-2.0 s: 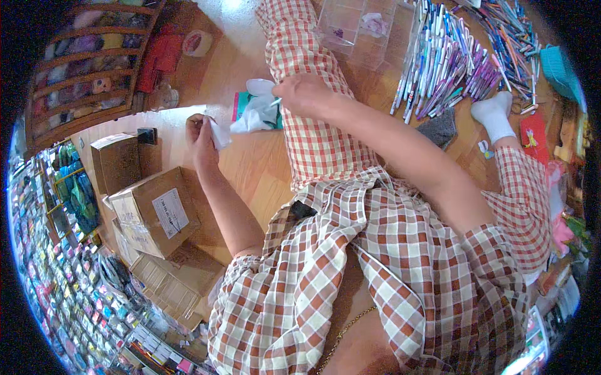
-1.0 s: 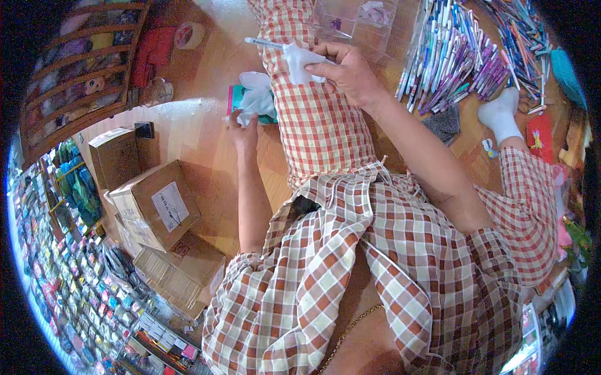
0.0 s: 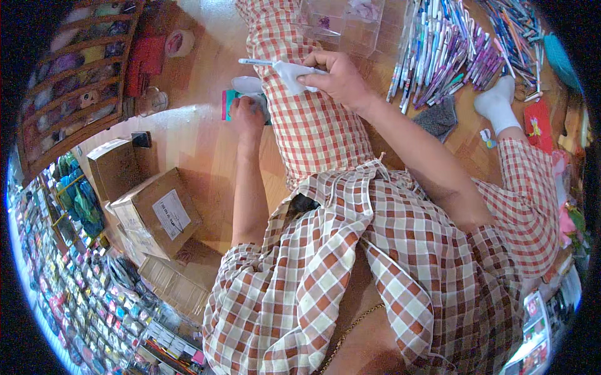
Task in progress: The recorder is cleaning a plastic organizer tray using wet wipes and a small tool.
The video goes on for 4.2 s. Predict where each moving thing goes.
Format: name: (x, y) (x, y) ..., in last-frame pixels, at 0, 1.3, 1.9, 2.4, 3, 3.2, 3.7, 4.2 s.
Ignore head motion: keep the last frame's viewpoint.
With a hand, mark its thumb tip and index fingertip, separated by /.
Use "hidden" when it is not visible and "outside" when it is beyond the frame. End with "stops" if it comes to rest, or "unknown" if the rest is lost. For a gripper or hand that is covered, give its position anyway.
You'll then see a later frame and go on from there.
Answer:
white and blue pen: (277, 64) (239, 52) (227, 44) (227, 75) (237, 92) (232, 94) (241, 83) (247, 69)
white wet wipe: (295, 78) (256, 63) (244, 62) (238, 79) (248, 93) (245, 96) hidden hidden
teal wet wipes pack: (244, 107) (254, 115) (252, 105) (259, 110) (265, 121) (257, 126) (256, 115) (253, 103)
crumpled white wet wipe: hidden (239, 115) (246, 103) (267, 103) (282, 109) (274, 112) (269, 112) (260, 105)
left hand: (254, 108)/(251, 99) (246, 117)/(240, 109) (255, 122)/(249, 117) (274, 127)/(266, 111) (283, 127)/(274, 111) (275, 126)/(267, 112) (265, 115)/(247, 120) (255, 96)/(230, 105)
right hand: (301, 78)/(300, 74) (263, 67)/(264, 59) (244, 64)/(245, 60) (248, 87)/(242, 74) (251, 101)/(249, 89) (246, 102)/(245, 93) (252, 94)/(254, 86) (254, 84)/(261, 79)

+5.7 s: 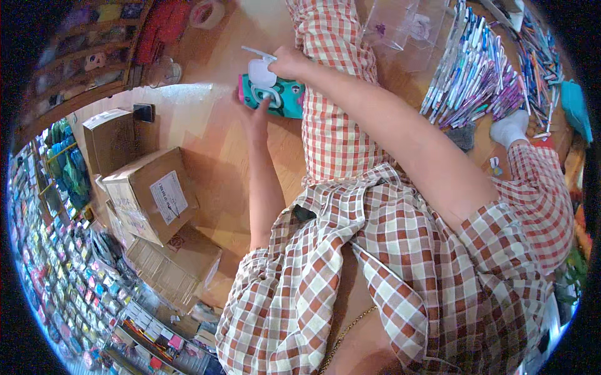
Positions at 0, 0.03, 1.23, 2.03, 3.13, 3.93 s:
white and blue pen: (262, 53) (262, 54) outside (431, 15) (408, 25) (417, 26)
white wet wipe: hidden hidden (461, 8) outside outside outside
teal wet wipes pack: (271, 97) (272, 96) (243, 59) stops
left hand: (270, 97)/(245, 86) (269, 96)/(244, 86) (338, 9)/outside outside outside outside
right hand: (272, 66)/(278, 63) (273, 67)/(278, 65) outside (455, 32)/(448, 30) (419, 31)/(417, 36) (428, 33)/(420, 40)

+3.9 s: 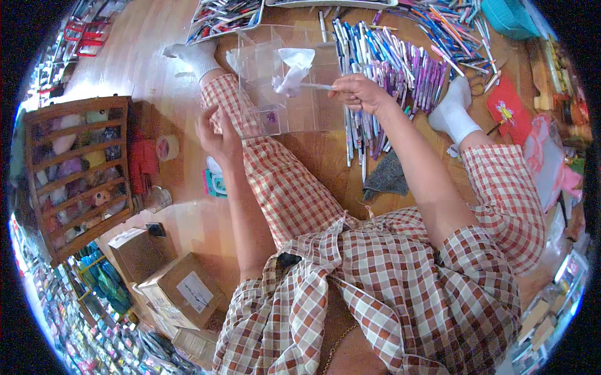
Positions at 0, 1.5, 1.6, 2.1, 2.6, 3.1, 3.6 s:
white and blue pen: (322, 87) (310, 61) (308, 62) (298, 53) stops
white wet wipe: (296, 64) (300, 60) (299, 62) (299, 61) (301, 67) (308, 64) (297, 63)
clear plastic organizer tray: (288, 82) (292, 81) (291, 83) (294, 83) (299, 78) (300, 78) (292, 82)
left hand: (226, 113)/(218, 109) (283, 132)/(239, 116) (282, 131)/(241, 115) (282, 130)/(246, 116) (285, 125)/(249, 110) (288, 126)/(250, 110) (276, 127)/(243, 113)
right hand: (332, 87)/(331, 96) (320, 45)/(321, 43) (319, 47)/(320, 45) (303, 50)/(306, 46) (299, 60)/(303, 52) (321, 55)/(317, 49) (304, 48)/(309, 41)

